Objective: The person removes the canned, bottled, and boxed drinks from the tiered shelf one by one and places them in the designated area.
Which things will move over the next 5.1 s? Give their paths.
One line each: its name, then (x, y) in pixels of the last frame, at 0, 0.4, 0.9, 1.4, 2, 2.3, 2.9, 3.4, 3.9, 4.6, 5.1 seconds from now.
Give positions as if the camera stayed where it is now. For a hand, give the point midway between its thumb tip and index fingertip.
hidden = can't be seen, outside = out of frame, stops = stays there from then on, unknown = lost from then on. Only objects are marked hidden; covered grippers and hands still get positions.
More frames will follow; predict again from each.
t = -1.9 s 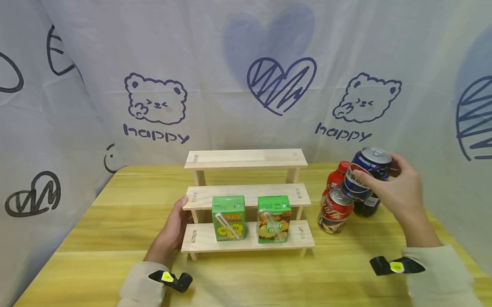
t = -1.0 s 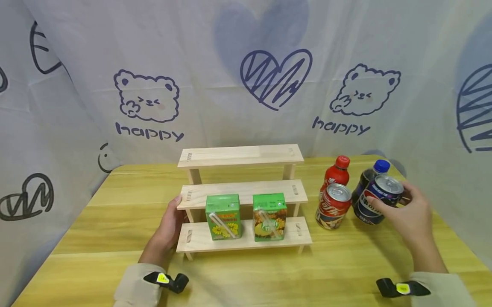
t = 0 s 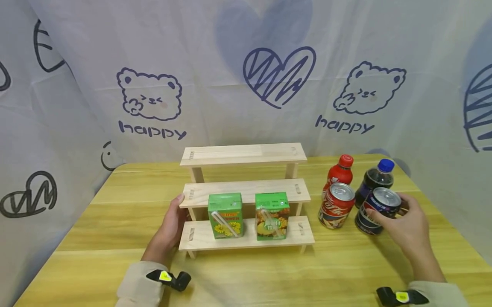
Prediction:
green and orange drink carton: (272, 216) (272, 216) (272, 216) (272, 216) (272, 216) (273, 216) (272, 217) (276, 220) (293, 222) (324, 222) (341, 225)
right hand: (373, 199) (373, 198) (373, 185) (315, 190) (279, 204) (277, 204) (276, 206) (279, 208) (297, 210) (328, 211) (346, 215)

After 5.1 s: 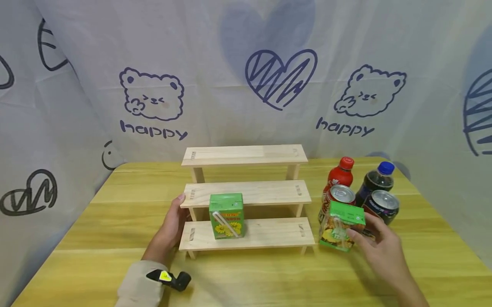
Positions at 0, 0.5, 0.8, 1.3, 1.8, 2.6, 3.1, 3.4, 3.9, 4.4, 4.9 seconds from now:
right hand: (346, 216) (340, 221) (342, 221) (341, 221) (347, 218) (341, 201) (294, 202) (269, 205) (245, 204) (235, 203) (233, 203)

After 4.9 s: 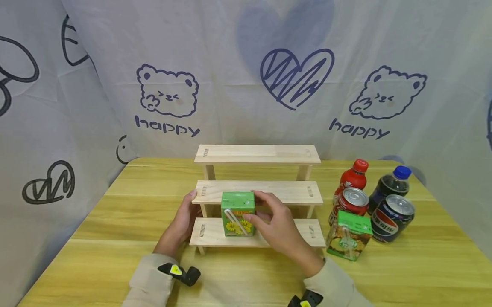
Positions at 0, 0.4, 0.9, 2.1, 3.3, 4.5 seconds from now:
green drink carton with yellow flowers: (238, 214) (241, 215) (258, 212) (337, 196) (407, 212) (390, 244)
right hand: (245, 201) (247, 203) (265, 200) (344, 184) (417, 200) (397, 232)

